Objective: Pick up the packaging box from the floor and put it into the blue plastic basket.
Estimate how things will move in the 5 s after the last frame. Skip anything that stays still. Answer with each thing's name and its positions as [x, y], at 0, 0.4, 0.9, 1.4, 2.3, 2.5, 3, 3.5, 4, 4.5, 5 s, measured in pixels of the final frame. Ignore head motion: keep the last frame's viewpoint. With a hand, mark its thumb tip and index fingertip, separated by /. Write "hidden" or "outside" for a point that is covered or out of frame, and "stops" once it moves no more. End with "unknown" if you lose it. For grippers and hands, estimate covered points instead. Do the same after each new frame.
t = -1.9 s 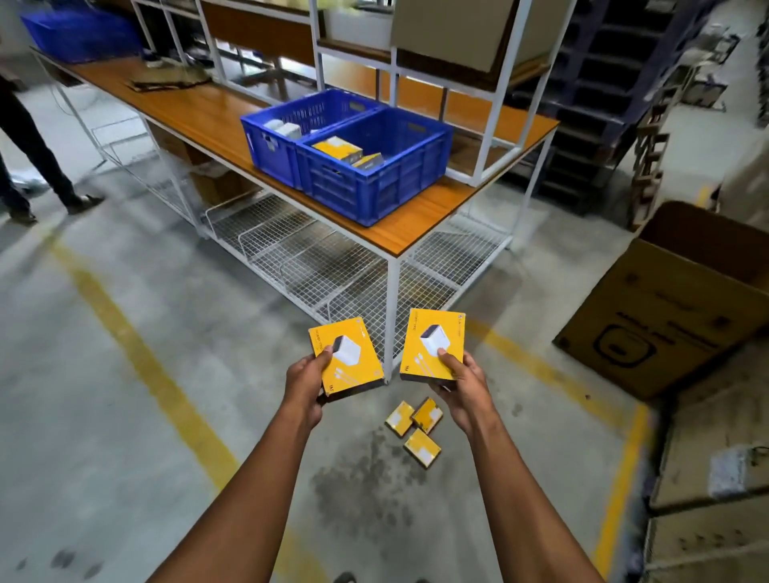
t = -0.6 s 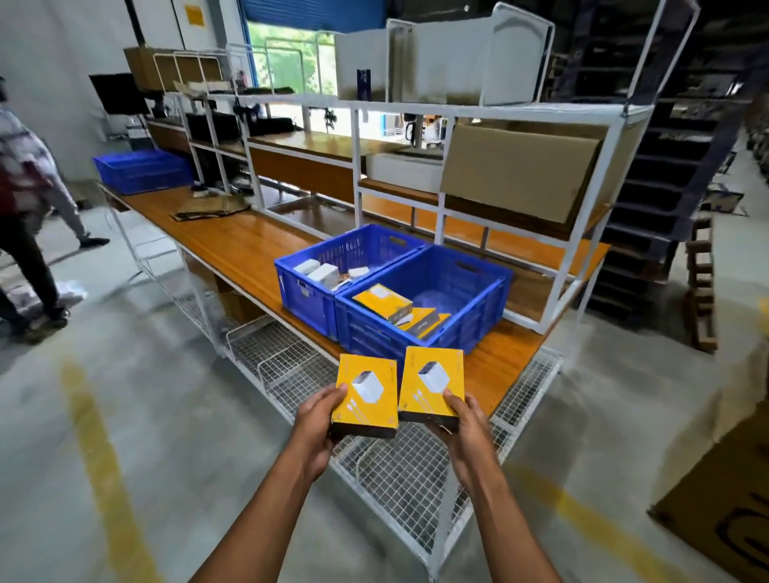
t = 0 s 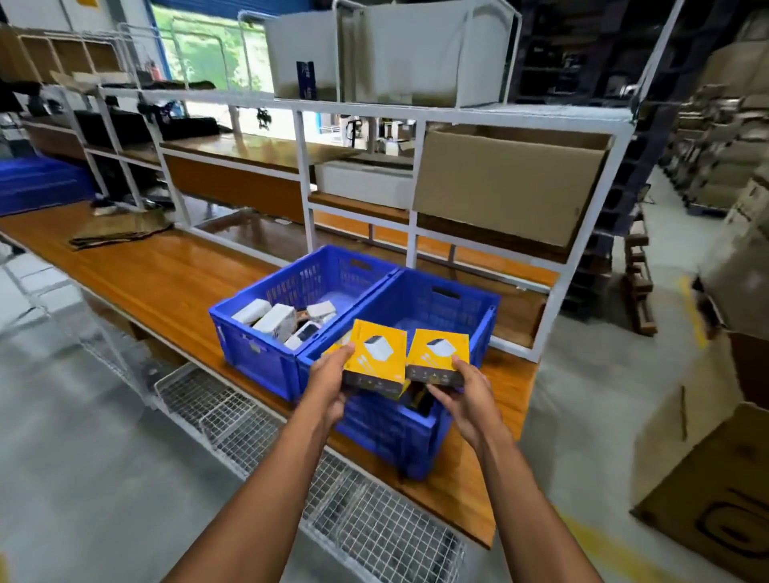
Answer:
yellow charger box: [376, 357] [378, 331] stops
left hand: [356, 349]/[359, 350] [350, 311]/[356, 316] [389, 330]/[396, 332] [436, 449]/[444, 453] outside outside outside outside outside outside outside
right hand: [451, 360]/[448, 361] [440, 338]/[429, 342] [434, 354]/[427, 355] [475, 485]/[470, 478] outside outside outside outside outside outside outside

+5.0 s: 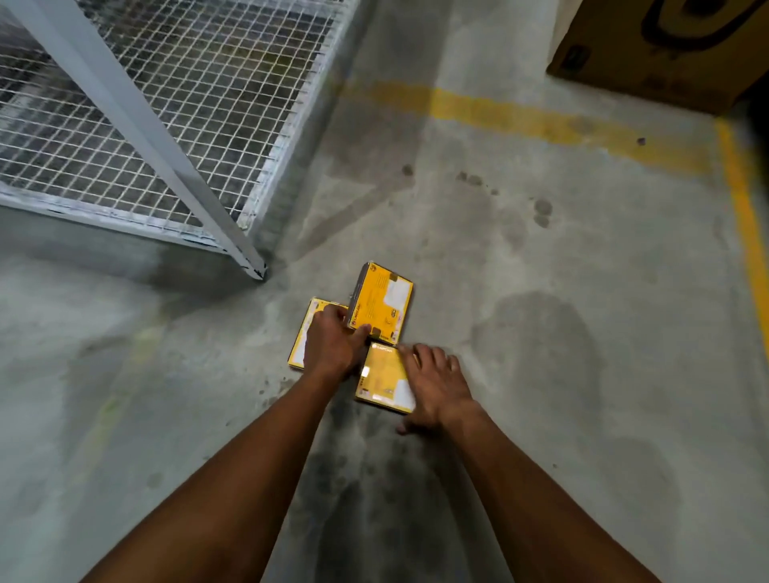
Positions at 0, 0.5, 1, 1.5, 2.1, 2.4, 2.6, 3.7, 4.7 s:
yellow charger box: [381, 302] [378, 286] [314, 241] hidden hidden hidden hidden hidden hidden
yellow charger box: [388, 377] [383, 364] [465, 343] hidden hidden hidden hidden hidden hidden
left hand: [372, 326]/[349, 318] [375, 300]/[356, 306] [287, 264]/[262, 263] unknown
right hand: [397, 427]/[403, 343] [390, 404]/[404, 325] [548, 337]/[465, 351] unknown

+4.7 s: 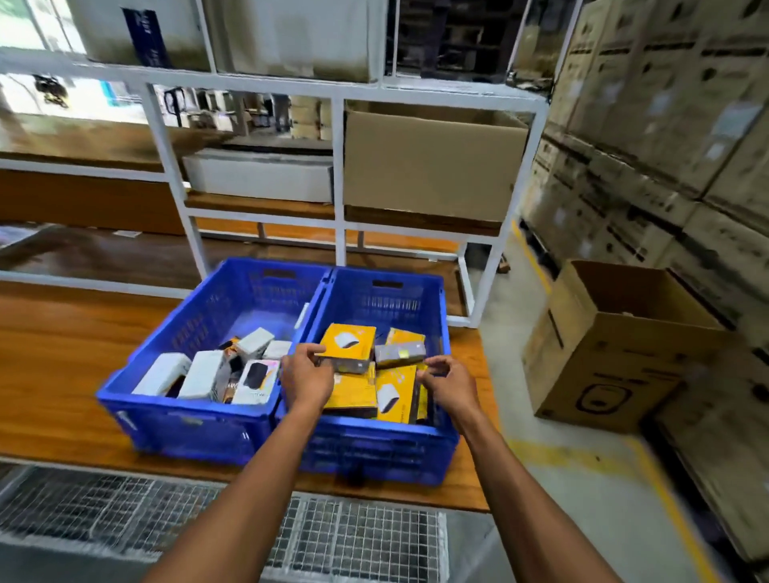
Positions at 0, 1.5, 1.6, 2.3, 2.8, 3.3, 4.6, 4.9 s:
left hand: [323, 361]/[324, 351] outside outside outside outside outside outside outside
right hand: [416, 374]/[426, 367] outside outside outside outside outside outside outside

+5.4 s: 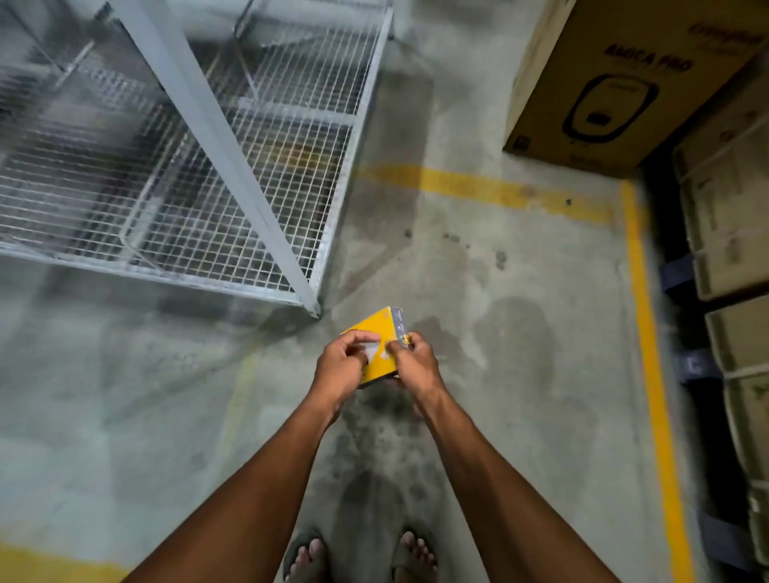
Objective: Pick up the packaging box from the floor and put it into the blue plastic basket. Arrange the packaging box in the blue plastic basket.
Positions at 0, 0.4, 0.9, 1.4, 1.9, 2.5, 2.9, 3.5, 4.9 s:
yellow charger box: [376, 345] [360, 232] hidden hidden hidden outside outside outside outside
left hand: [365, 358]/[379, 344] [314, 216]/[245, 193] unknown
right hand: [386, 343]/[390, 342] [449, 215]/[429, 223] unknown

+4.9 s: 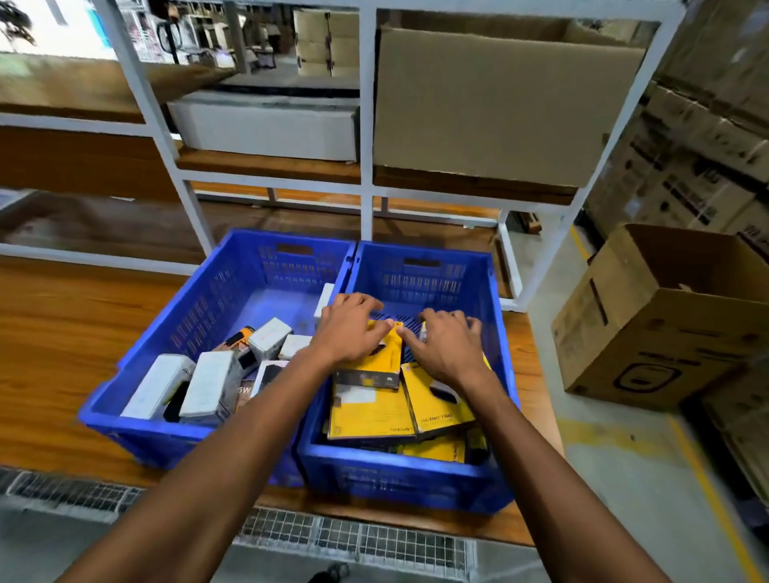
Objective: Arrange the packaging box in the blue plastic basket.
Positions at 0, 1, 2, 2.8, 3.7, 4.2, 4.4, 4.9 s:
yellow charger box: [374, 356] [373, 330] [410, 245] [414, 232] [397, 248] [397, 243] stops
left hand: [390, 320]/[381, 306] [386, 287]/[379, 312] [385, 247]/[382, 238] [408, 272]/[404, 249] [381, 310]/[387, 294] [386, 312]/[386, 288] [388, 310]/[396, 297] [390, 311]/[399, 308]
right hand: [401, 325]/[424, 325] [387, 299]/[397, 310] [427, 275]/[428, 267] [415, 274]/[426, 237] [412, 289]/[411, 273] [417, 286]/[426, 277] [426, 293]/[431, 286] [428, 341]/[432, 330]

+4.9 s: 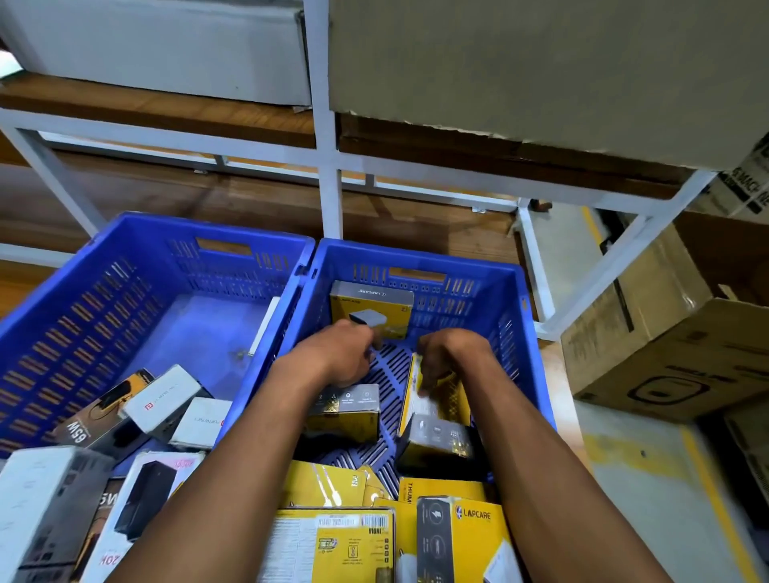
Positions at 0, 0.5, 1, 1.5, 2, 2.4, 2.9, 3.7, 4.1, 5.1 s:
yellow charger box: [435, 392] [430, 410] [422, 338] [418, 298] [411, 298] [423, 311] [442, 313] [445, 305] [440, 316] [429, 316]
left hand: [363, 354]/[379, 344] [365, 351]/[384, 344] [369, 323]/[381, 308] [386, 283]/[386, 296] [372, 282]/[379, 264] [386, 293]/[393, 280] [420, 302]/[414, 277] [418, 296]/[424, 274] [407, 305]/[417, 284] [407, 330]/[408, 320]
right hand: [420, 396]/[427, 370] [382, 385]/[426, 370] [410, 284]/[427, 301] [451, 265]/[441, 255] [447, 279]/[432, 252] [453, 274]/[441, 257] [463, 252]/[462, 266] [486, 287]/[482, 278] [467, 307]/[463, 298] [449, 306]/[454, 294]

